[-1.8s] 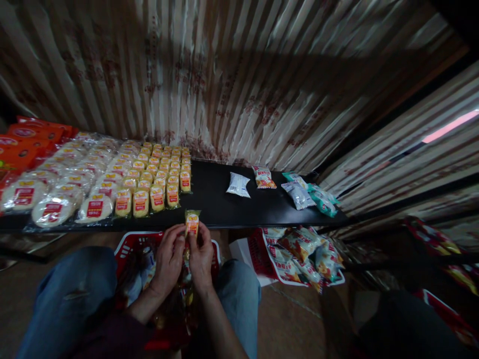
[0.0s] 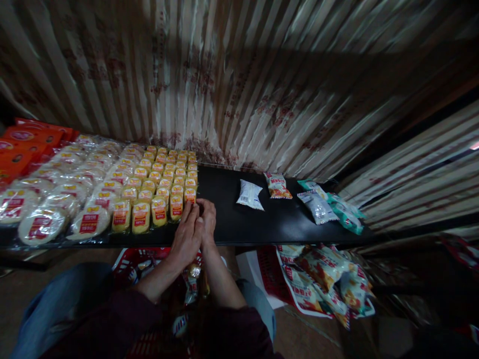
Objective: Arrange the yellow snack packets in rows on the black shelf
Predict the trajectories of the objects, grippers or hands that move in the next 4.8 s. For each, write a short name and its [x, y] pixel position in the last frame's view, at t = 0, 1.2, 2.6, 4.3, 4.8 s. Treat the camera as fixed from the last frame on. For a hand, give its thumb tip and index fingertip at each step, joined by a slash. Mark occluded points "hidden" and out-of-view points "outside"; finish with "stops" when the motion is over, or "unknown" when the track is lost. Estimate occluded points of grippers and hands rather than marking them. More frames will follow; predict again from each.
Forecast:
right hand: [198, 208]/[197, 201] [207, 181]/[196, 180] [210, 162]/[198, 162] [175, 324]/[172, 325] unknown

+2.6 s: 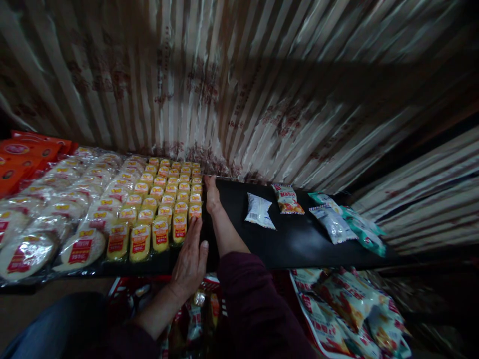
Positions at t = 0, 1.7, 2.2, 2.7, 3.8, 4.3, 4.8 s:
yellow snack packet with red label: hidden hidden hidden [158, 358] [172, 337] [169, 333] [165, 333]
right hand: [215, 176]/[202, 175] outside unknown

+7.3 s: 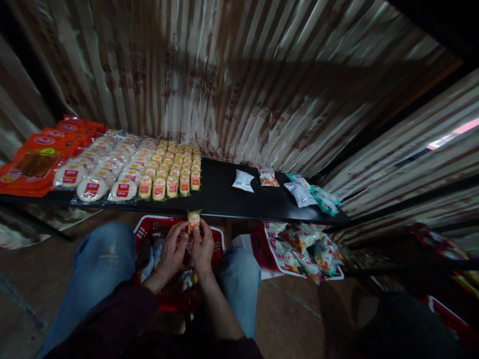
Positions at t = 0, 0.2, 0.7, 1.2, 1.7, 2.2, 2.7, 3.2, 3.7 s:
yellow snack packet with red label: [194, 221] [196, 215] [201, 197] [199, 187] stops
left hand: [188, 235]/[191, 225] [189, 228]/[193, 219] [194, 207]/[199, 200] [194, 201]/[198, 192] [191, 201]/[196, 192] [189, 200]/[195, 191] [190, 202]/[197, 192] stops
right hand: [198, 226]/[198, 219] [200, 220]/[200, 214] [204, 199]/[206, 193] [202, 188]/[203, 184] [202, 186]/[203, 182] [201, 184]/[202, 180] [201, 184]/[201, 180] [204, 181]/[200, 179] [207, 177]/[203, 175]

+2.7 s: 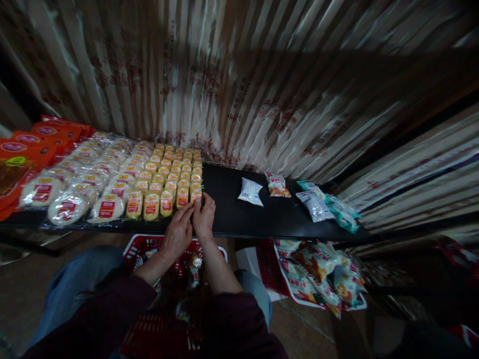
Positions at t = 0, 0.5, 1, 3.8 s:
left hand: [187, 222]/[196, 209] [188, 222]/[197, 212] [190, 221]/[198, 210] [175, 285]/[176, 284]
right hand: [200, 199]/[201, 193] [204, 196]/[200, 191] [208, 190]/[203, 186] [176, 291]/[174, 287]

